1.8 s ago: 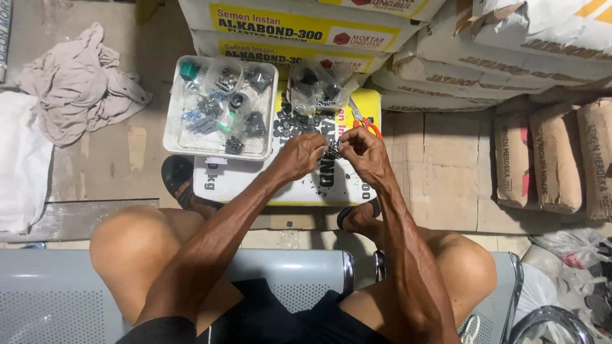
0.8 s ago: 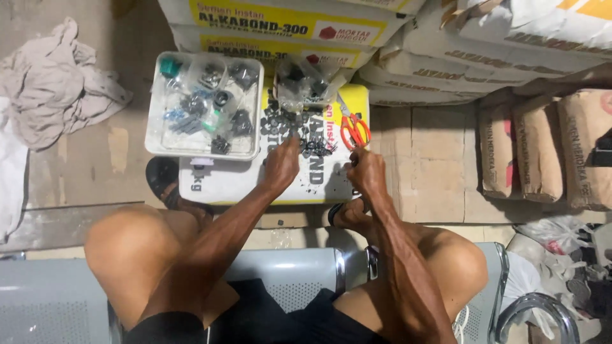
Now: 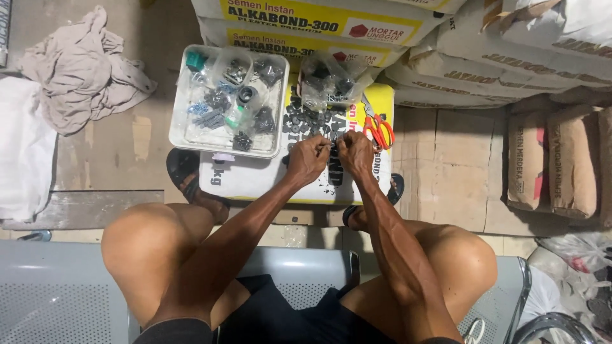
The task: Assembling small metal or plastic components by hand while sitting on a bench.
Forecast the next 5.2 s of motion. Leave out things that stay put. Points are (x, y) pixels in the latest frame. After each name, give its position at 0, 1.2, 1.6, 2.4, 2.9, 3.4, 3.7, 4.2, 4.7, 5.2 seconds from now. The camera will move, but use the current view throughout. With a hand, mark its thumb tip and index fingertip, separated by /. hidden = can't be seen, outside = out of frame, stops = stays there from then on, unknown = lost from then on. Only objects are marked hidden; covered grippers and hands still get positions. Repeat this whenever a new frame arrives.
small metal pin: hidden hidden hidden hidden hidden (348, 139) (342, 143) (356, 152) hidden hidden
left hand: (328, 148)/(332, 145) (339, 134)/(335, 136) (356, 133)/(341, 131) (318, 151)/(319, 154) (325, 154)/(329, 152) (336, 138)/(340, 139) (335, 146)/(338, 149) (323, 139)/(320, 141) (314, 154)/(315, 156) (329, 153)/(332, 154)
right hand: (339, 142)/(340, 142) (353, 141)/(355, 135) (355, 134)/(356, 137) (365, 170)/(364, 162) (358, 157)/(356, 151) (353, 145)/(352, 135) (347, 149)/(345, 143) (358, 159)/(359, 156) (358, 159)/(357, 154) (361, 151)/(358, 152)

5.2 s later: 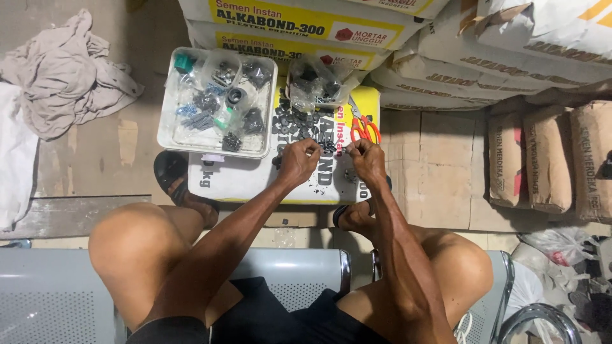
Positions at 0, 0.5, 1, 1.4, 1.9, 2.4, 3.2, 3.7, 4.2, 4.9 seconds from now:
small metal pin: (344, 150) (332, 136) (336, 130) (343, 137) (337, 151) (338, 150) hidden hidden hidden hidden
small metal pin: hidden hidden hidden hidden hidden hidden hidden (338, 149) (338, 143) (334, 137)
left hand: (317, 151)/(321, 152) (326, 133)/(328, 133) (330, 124)/(330, 126) (343, 130)/(341, 135) (334, 147)/(335, 148) (333, 146)/(335, 144) (307, 151)/(308, 150) (328, 152)/(336, 144) (319, 140)/(325, 146) (331, 137)/(327, 135)
right hand: (348, 149)/(345, 150) (338, 135)/(337, 136) (340, 136)/(338, 124) (343, 141)/(346, 132) (335, 160)/(341, 159) (335, 154)/(338, 149) (336, 152)/(338, 147) (339, 152)/(342, 150) (343, 146)/(340, 138) (336, 140)/(338, 138)

